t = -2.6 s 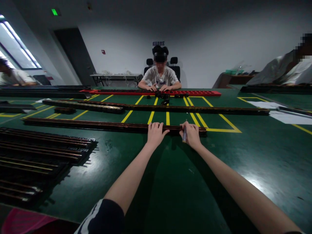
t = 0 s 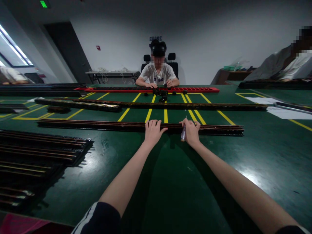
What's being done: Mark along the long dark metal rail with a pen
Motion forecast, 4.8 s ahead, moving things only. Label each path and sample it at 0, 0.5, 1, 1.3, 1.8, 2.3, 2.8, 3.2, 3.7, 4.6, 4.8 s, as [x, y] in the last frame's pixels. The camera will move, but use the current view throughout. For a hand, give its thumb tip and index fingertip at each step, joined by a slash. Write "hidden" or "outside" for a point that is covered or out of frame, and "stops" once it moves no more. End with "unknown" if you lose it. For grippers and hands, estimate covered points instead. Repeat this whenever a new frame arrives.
long dark metal rail: [136, 127] [139, 127] [146, 127] [146, 127] [147, 127] [147, 128] [152, 127] [152, 127] [157, 127] [165, 128] [167, 128]

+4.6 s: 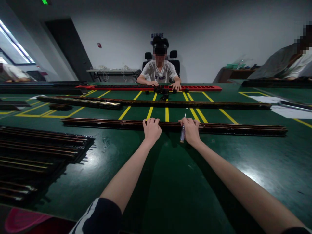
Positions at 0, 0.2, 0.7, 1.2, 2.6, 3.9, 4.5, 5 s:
long dark metal rail: [167, 126] [169, 126] [172, 127] [180, 127] [187, 127] [194, 128] [199, 129] [201, 129]

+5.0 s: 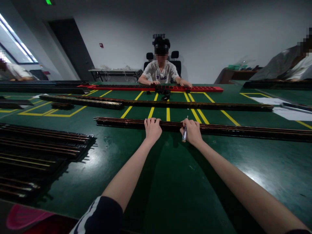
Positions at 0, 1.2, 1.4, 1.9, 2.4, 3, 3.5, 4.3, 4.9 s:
long dark metal rail: [202, 129] [206, 129] [209, 129] [210, 130] [210, 130] [210, 130] [214, 130] [215, 130] [218, 131]

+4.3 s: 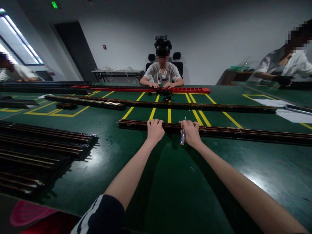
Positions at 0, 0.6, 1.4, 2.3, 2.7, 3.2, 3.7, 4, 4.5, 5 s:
long dark metal rail: [216, 132] [219, 132] [222, 133] [225, 133] [225, 134] [225, 133] [222, 132] [220, 131] [218, 130] [212, 130]
gray marker pen: [183, 135] [185, 134] [187, 135] [186, 134] [185, 135] [184, 134] [185, 135] [187, 135] [189, 133] [190, 131]
left hand: [161, 126]/[164, 122] [161, 126]/[164, 123] [160, 125]/[162, 122] [159, 125]/[162, 122] [159, 125]/[163, 123] [159, 125]/[164, 123] [157, 124]/[163, 120] [148, 119]/[153, 115] [138, 118]/[140, 121] [138, 119]/[142, 120]
right hand: [184, 130]/[181, 129] [183, 131]/[182, 130] [186, 131]/[184, 129] [188, 131]/[184, 129] [180, 130]/[183, 130] [180, 130]/[182, 130] [180, 130]/[183, 130] [181, 130]/[182, 129] [186, 125]/[185, 123] [182, 124]/[179, 126]

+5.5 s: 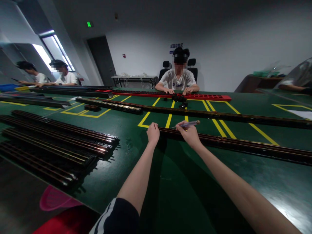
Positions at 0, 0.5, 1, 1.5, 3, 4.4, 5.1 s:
gray marker pen: [188, 125] [177, 123] [176, 124] [176, 124] [180, 123] [185, 122] [189, 123]
left hand: [156, 125]/[160, 126] [155, 125]/[160, 127] [155, 125]/[160, 127] [155, 125]/[160, 127] [156, 125]/[160, 128] [158, 125]/[161, 127] [167, 129]/[169, 130]
right hand: [176, 125]/[177, 128] [168, 124]/[169, 126] [167, 127]/[167, 127] [167, 126]/[167, 128] [170, 126]/[171, 128] [175, 126]/[175, 127] [178, 126]/[179, 128]

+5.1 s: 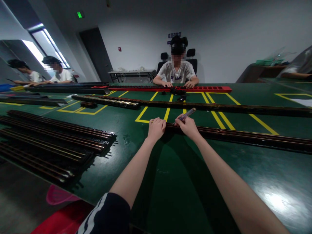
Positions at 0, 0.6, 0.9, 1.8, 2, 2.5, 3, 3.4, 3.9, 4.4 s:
gray marker pen: [186, 116] [187, 115] [188, 115] [188, 114] [187, 114] [187, 114] [187, 114] [188, 114] [189, 114] [192, 113]

